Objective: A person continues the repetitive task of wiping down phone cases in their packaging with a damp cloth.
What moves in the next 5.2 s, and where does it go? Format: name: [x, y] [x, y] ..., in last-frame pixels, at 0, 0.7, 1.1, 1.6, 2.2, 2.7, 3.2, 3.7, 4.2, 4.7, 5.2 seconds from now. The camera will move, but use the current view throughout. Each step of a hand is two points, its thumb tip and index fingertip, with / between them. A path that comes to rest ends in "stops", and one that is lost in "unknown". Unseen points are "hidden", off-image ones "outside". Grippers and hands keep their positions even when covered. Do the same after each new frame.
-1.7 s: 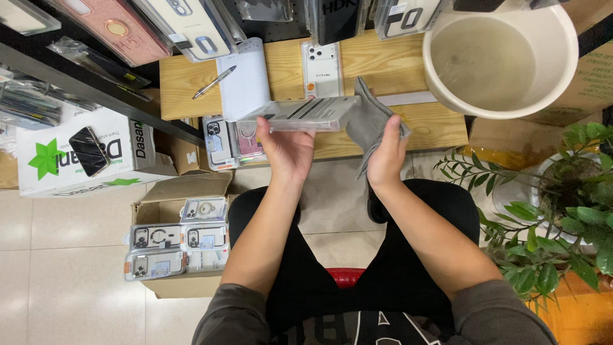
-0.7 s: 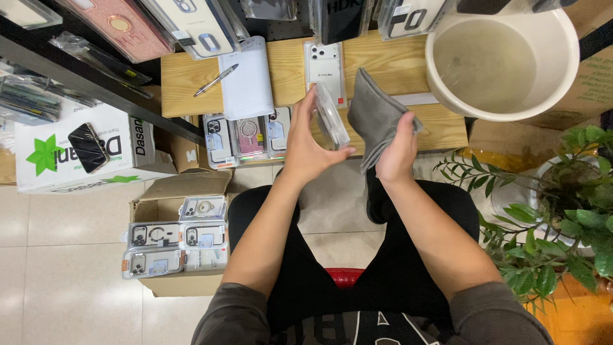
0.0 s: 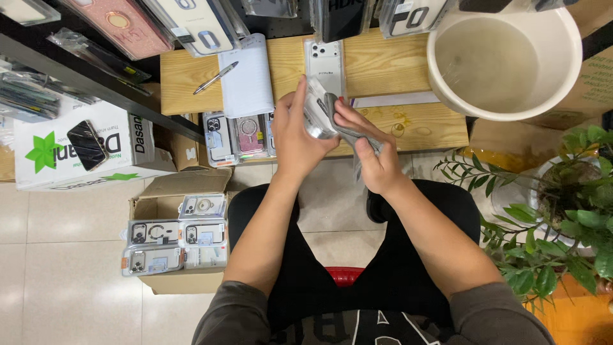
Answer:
clear phone case package labelled Light & Fit: [321, 110] [331, 129] [324, 120] [279, 97] [332, 113] [315, 111] [271, 109] [302, 107] [306, 99] [328, 95] [327, 81]
grey cloth: [347, 127] [357, 119] [364, 124] [346, 146] [380, 111] [327, 130] [315, 155] [372, 127] [368, 161] [363, 151] [349, 140]
left hand: [337, 138]/[303, 83] [354, 138]/[307, 93] [290, 108]/[285, 85] [235, 107]/[277, 79] [338, 123]/[323, 91] [305, 106]/[303, 90] [248, 97]/[260, 100] [270, 101]/[298, 93] [277, 95]/[291, 90] [335, 109]/[306, 92] [331, 119]/[319, 90]
right hand: [358, 142]/[334, 120] [363, 132]/[351, 107] [371, 131]/[352, 108] [338, 128]/[339, 121] [392, 113]/[395, 97] [330, 156]/[316, 138] [325, 174]/[310, 169] [408, 87]/[398, 98] [344, 126]/[346, 140] [348, 117]/[353, 123] [351, 109]/[352, 118]

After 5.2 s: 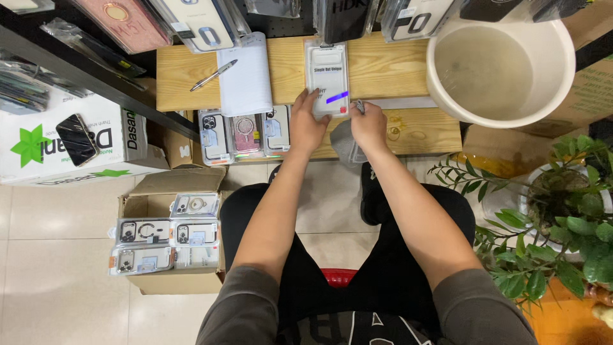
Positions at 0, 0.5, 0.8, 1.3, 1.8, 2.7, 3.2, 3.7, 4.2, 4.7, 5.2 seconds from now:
grey cloth: [348, 141] [344, 144] [354, 137] [355, 115] [337, 131] [376, 100] [385, 94] [385, 60] [387, 73] [384, 76] [386, 79]
left hand: [330, 119]/[319, 89] [322, 114]/[316, 84] [321, 112]/[317, 83] [339, 108]/[332, 111] [313, 99]/[308, 109] [285, 143]/[277, 161] [292, 166]/[286, 158] [303, 159]/[303, 163] [323, 163]/[322, 174] [314, 175]/[310, 178] [339, 171]/[346, 166]
right hand: [351, 109]/[351, 118] [347, 114]/[346, 121] [364, 104]/[359, 113] [376, 92]/[366, 96] [354, 112]/[346, 119] [402, 82]/[395, 98] [411, 82]/[402, 91] [412, 59]/[411, 71] [418, 73]/[415, 87] [410, 76]/[402, 80] [405, 86]/[404, 81]

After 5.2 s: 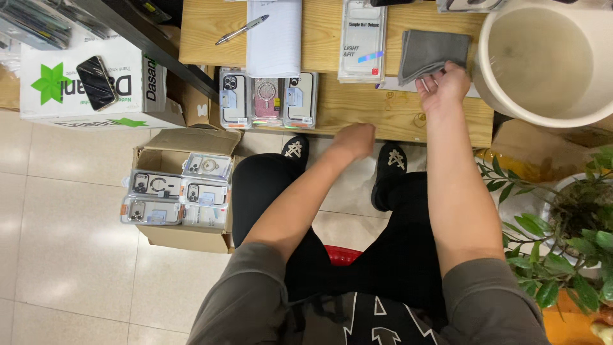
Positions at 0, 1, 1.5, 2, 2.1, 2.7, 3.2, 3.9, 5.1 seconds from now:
clear phone case package labelled Light & Fit: [363, 39] [363, 39] [363, 39] [363, 39] [363, 39] [363, 39] [363, 39] [363, 39] [384, 40]
grey cloth: [432, 55] [436, 41] stops
ballpoint pen: [242, 30] [242, 30] [248, 26] [244, 30] [290, 34] [397, 97] [396, 84] [389, 82] [412, 61]
white lined notebook: [274, 34] [274, 34] [274, 34] [274, 34] [274, 34] [274, 34] [278, 30] [321, 63] [306, 50]
left hand: [361, 150]/[369, 146] [330, 92]/[328, 94] [244, 48]/[245, 29] [241, 42]/[236, 46] [279, 58]/[277, 61] [320, 82]/[352, 82] [285, 63]/[275, 89] [329, 89]/[322, 97] [308, 61]/[291, 54]
right hand: [451, 66]/[449, 61] [427, 69]/[430, 79] [414, 63]/[405, 82] [380, 85]/[378, 91] [362, 93]/[358, 100] [366, 100]/[365, 102] [380, 92]/[372, 104] [372, 85]/[367, 96] [390, 74]/[394, 80]

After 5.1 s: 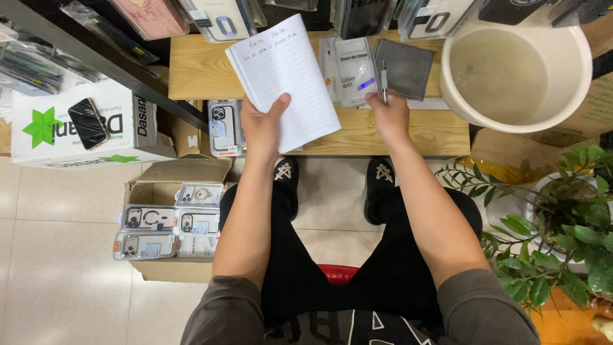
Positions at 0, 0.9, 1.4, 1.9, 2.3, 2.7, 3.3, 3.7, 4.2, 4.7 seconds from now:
clear phone case package labelled Light & Fit: [354, 69] [345, 59] stops
ballpoint pen: [384, 84] [412, 90] [439, 75] [433, 94] [412, 125] [403, 155] stops
white lined notebook: [284, 83] [350, 119] [363, 127] [373, 139] [373, 136] [381, 142] [385, 146] stops
left hand: [287, 93]/[271, 88] [352, 127]/[329, 91] [357, 139]/[327, 85] [373, 146]/[352, 90] [371, 145]/[345, 89] [374, 156]/[353, 105] [382, 164]/[359, 108] stops
right hand: [364, 98]/[369, 103] [364, 111]/[397, 128] [431, 91]/[452, 65] [414, 104]/[415, 97] [412, 115]/[398, 129] [372, 133]/[377, 125] [376, 124]/[379, 134] [375, 123]/[377, 135] [377, 123]/[380, 137] [377, 123]/[381, 140]

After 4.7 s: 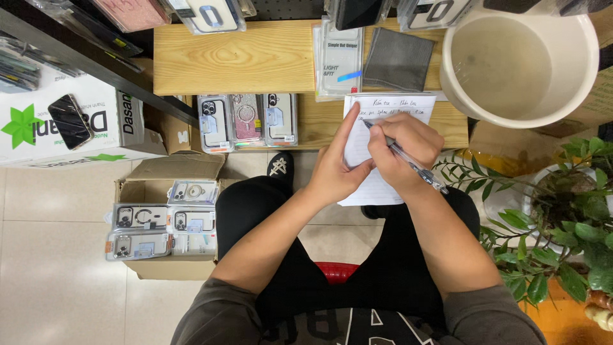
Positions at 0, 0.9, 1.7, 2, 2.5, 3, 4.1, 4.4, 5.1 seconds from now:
ballpoint pen: [405, 156] [411, 154] [411, 153] [413, 154] [420, 154] [417, 152] [421, 155] stops
right hand: [374, 123]/[378, 141] [377, 122]/[381, 140] [381, 120]/[385, 141] [382, 122]/[385, 142] [393, 116]/[393, 138] [388, 117]/[389, 137] [391, 119]/[394, 141] stops

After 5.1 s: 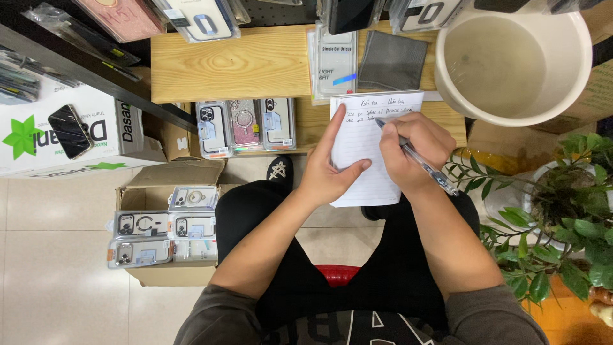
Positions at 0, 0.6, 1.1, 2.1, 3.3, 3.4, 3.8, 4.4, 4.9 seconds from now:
ballpoint pen: [417, 157] [418, 156] [423, 156] [432, 156] [435, 155] [432, 155] [442, 158] [434, 160] [435, 160]
white lined notebook: [372, 149] [372, 149] [370, 148] [369, 147] [367, 147] [366, 147] [363, 149] [358, 155] [356, 155]
left hand: [367, 166]/[340, 110] [367, 167]/[340, 110] [366, 166]/[338, 109] [364, 166]/[335, 109] [365, 167]/[334, 108] [366, 167]/[334, 110] [363, 172]/[358, 145] [356, 174]/[353, 136] [355, 174]/[353, 134]
right hand: [390, 120]/[392, 144] [390, 121]/[393, 146] [395, 118]/[397, 140] [402, 119]/[406, 142] [405, 118]/[410, 143] [404, 117]/[409, 143] [412, 122]/[416, 147] [399, 122]/[404, 148] [403, 124]/[409, 151]

